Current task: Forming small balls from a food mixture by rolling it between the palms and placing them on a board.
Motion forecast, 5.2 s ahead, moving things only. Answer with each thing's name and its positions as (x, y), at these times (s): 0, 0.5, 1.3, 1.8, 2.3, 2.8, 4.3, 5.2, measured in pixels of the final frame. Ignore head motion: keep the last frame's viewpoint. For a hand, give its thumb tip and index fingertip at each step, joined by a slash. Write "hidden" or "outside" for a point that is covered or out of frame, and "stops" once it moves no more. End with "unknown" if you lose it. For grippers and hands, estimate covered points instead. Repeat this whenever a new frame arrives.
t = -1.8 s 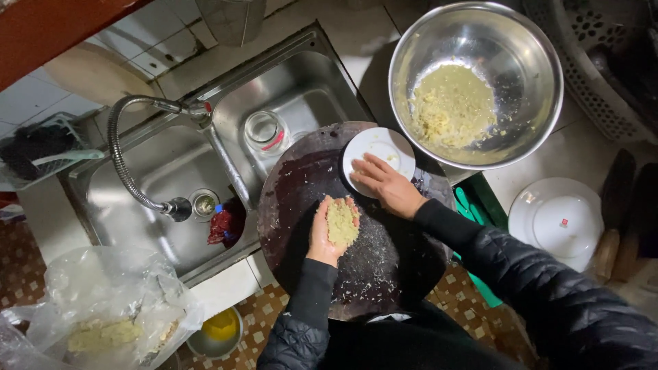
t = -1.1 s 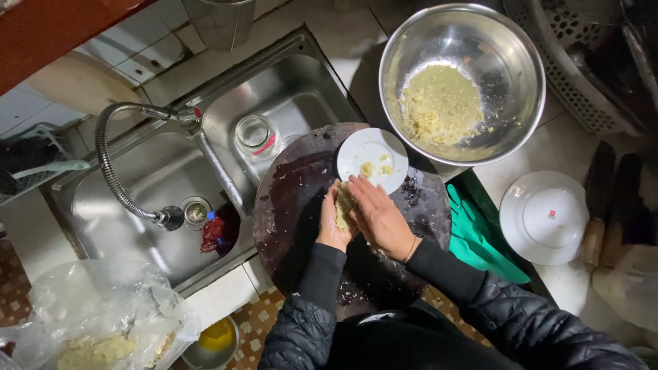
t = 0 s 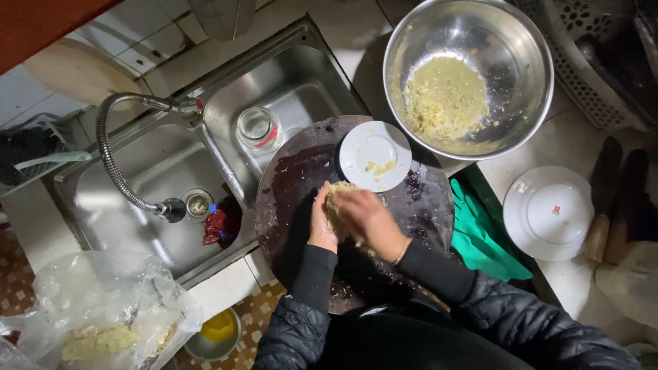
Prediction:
clump of pale yellow grated food mixture: (336, 205) (339, 210) (325, 222) (327, 221) (330, 222) (331, 216) (324, 226) (319, 228)
left hand: (331, 183)/(346, 185) (323, 184)/(342, 185) (308, 199)/(326, 198) (310, 198)/(329, 197) (314, 198)/(334, 196) (325, 201)/(337, 201) (309, 202)/(328, 201) (304, 205)/(323, 203)
right hand: (346, 210)/(338, 202) (377, 165)/(372, 161) (370, 153)/(366, 146) (393, 175)/(385, 169) (367, 197)/(359, 190) (334, 234)/(327, 225) (385, 202)/(388, 204) (370, 214)/(370, 211)

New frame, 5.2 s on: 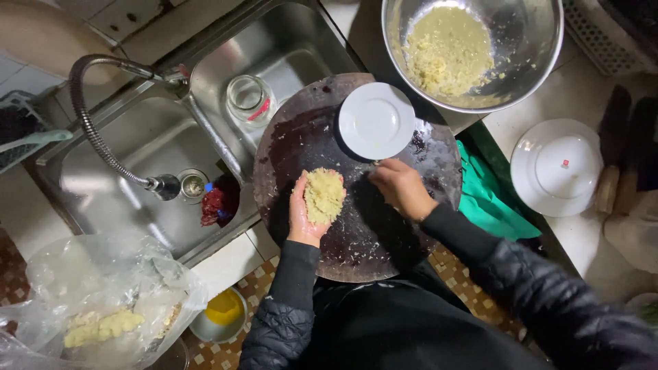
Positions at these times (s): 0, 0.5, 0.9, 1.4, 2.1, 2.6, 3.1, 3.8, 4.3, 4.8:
clump of pale yellow grated food mixture: (323, 195) (320, 198) (314, 199) (293, 195) (295, 193) (297, 186) (324, 171) (377, 139) (406, 105) (474, 47)
left hand: (305, 171)/(325, 169) (302, 174)/(322, 173) (293, 175)/(312, 172) (271, 172)/(291, 166) (271, 170)/(292, 163) (274, 161)/(295, 156) (304, 145)/(323, 142) (356, 110)/(375, 109) (396, 75)/(415, 75) (457, 10)/(479, 11)
right hand: (376, 178)/(376, 174) (383, 152)/(380, 146) (370, 184)/(366, 182) (333, 166)/(333, 168) (386, 168)/(384, 167) (344, 246)/(346, 247) (367, 239)/(365, 237) (432, 215)/(422, 212) (467, 79)/(462, 72) (475, 54)/outside

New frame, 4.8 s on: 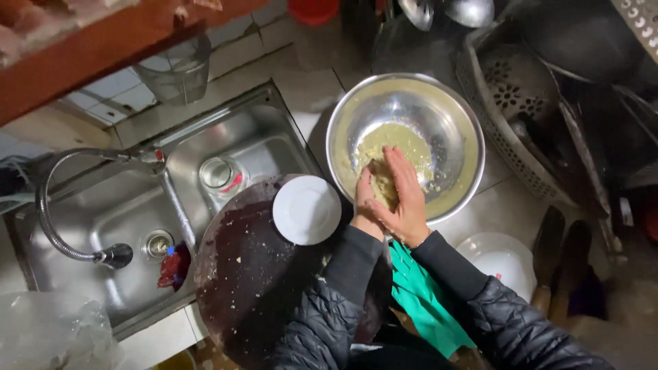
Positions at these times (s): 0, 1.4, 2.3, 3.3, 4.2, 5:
clump of pale yellow grated food mixture: (382, 185) (398, 172) (417, 152) (400, 168) (417, 154) (403, 156)
left hand: (377, 149)/(399, 150) (393, 157)/(400, 163) (406, 132)/(407, 130) (397, 134)/(406, 142) (429, 145)/(421, 139) (402, 124)/(415, 133)
right hand: (367, 201)/(385, 152) (401, 149)/(394, 132) (425, 130)/(401, 130) (401, 148)/(392, 136) (422, 125)/(403, 134) (413, 144)/(403, 124)

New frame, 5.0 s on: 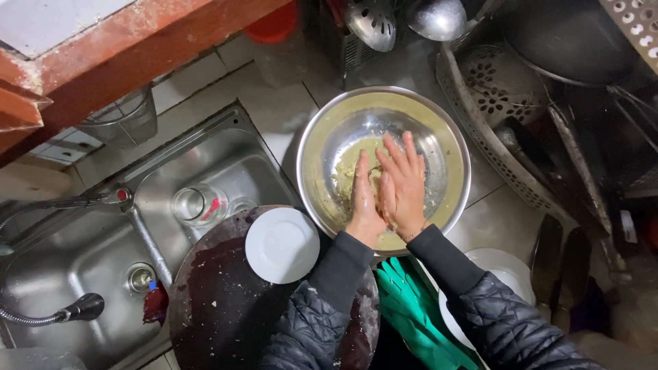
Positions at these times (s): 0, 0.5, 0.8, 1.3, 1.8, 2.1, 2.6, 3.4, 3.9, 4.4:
clump of pale yellow grated food mixture: (376, 185) (378, 191) (381, 192) (381, 188) (391, 187) (377, 190) (376, 197) (377, 193) (377, 188) (377, 194)
left hand: (371, 152)/(390, 156) (369, 150)/(385, 174) (371, 153)/(388, 172) (381, 154)/(397, 174) (406, 178)/(390, 182) (368, 154)/(381, 175) (373, 163)/(390, 174) (376, 165)/(394, 176) (372, 164)/(386, 174) (369, 167)/(387, 174)
right hand: (384, 173)/(373, 151) (381, 174)/(371, 162) (383, 172)/(374, 162) (385, 172)/(376, 161) (396, 165)/(375, 169) (382, 172)/(369, 172) (378, 185)/(366, 168) (379, 181)/(368, 168) (400, 162)/(385, 168) (374, 181)/(371, 172)

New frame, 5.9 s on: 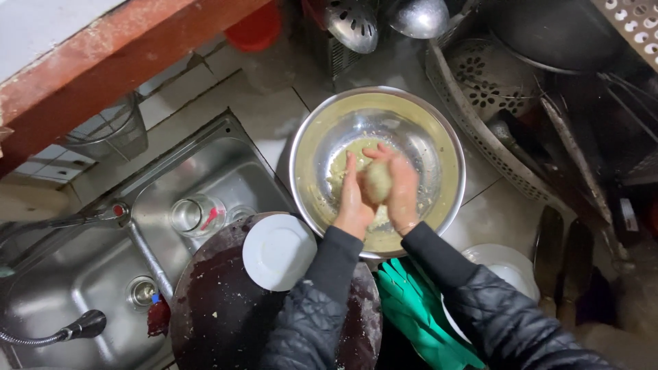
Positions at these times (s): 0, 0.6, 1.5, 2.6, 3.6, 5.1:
clump of pale yellow grated food mixture: (376, 182) (367, 190) (369, 198) (371, 197) (376, 201) (381, 193)
left hand: (352, 151)/(378, 163) (363, 156)/(383, 166) (370, 165)/(380, 175) (374, 168)/(382, 168) (385, 175)/(398, 182) (386, 167)/(396, 173)
right hand: (397, 157)/(371, 164) (369, 169)/(364, 154) (371, 180)/(361, 157) (375, 181)/(365, 161) (381, 190)/(371, 164) (391, 167)/(388, 143)

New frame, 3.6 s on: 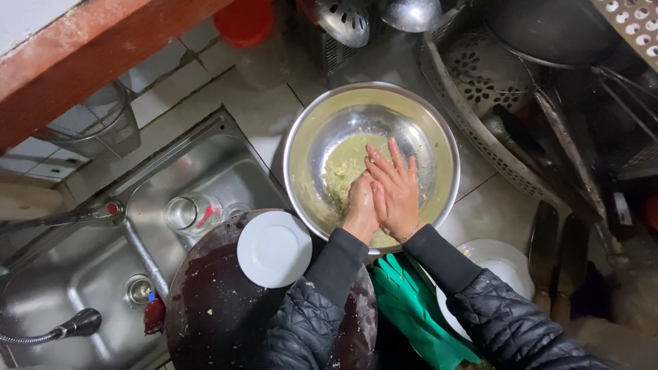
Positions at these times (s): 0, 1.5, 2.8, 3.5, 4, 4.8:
left hand: (378, 170)/(392, 177) (379, 161)/(389, 168) (374, 159)/(381, 169) (372, 164)/(368, 161) (377, 165)/(383, 170) (374, 162)/(383, 174)
right hand: (374, 185)/(364, 158) (385, 162)/(381, 138) (369, 156)/(369, 141) (371, 159)/(364, 169) (380, 161)/(371, 140) (375, 160)/(371, 137)

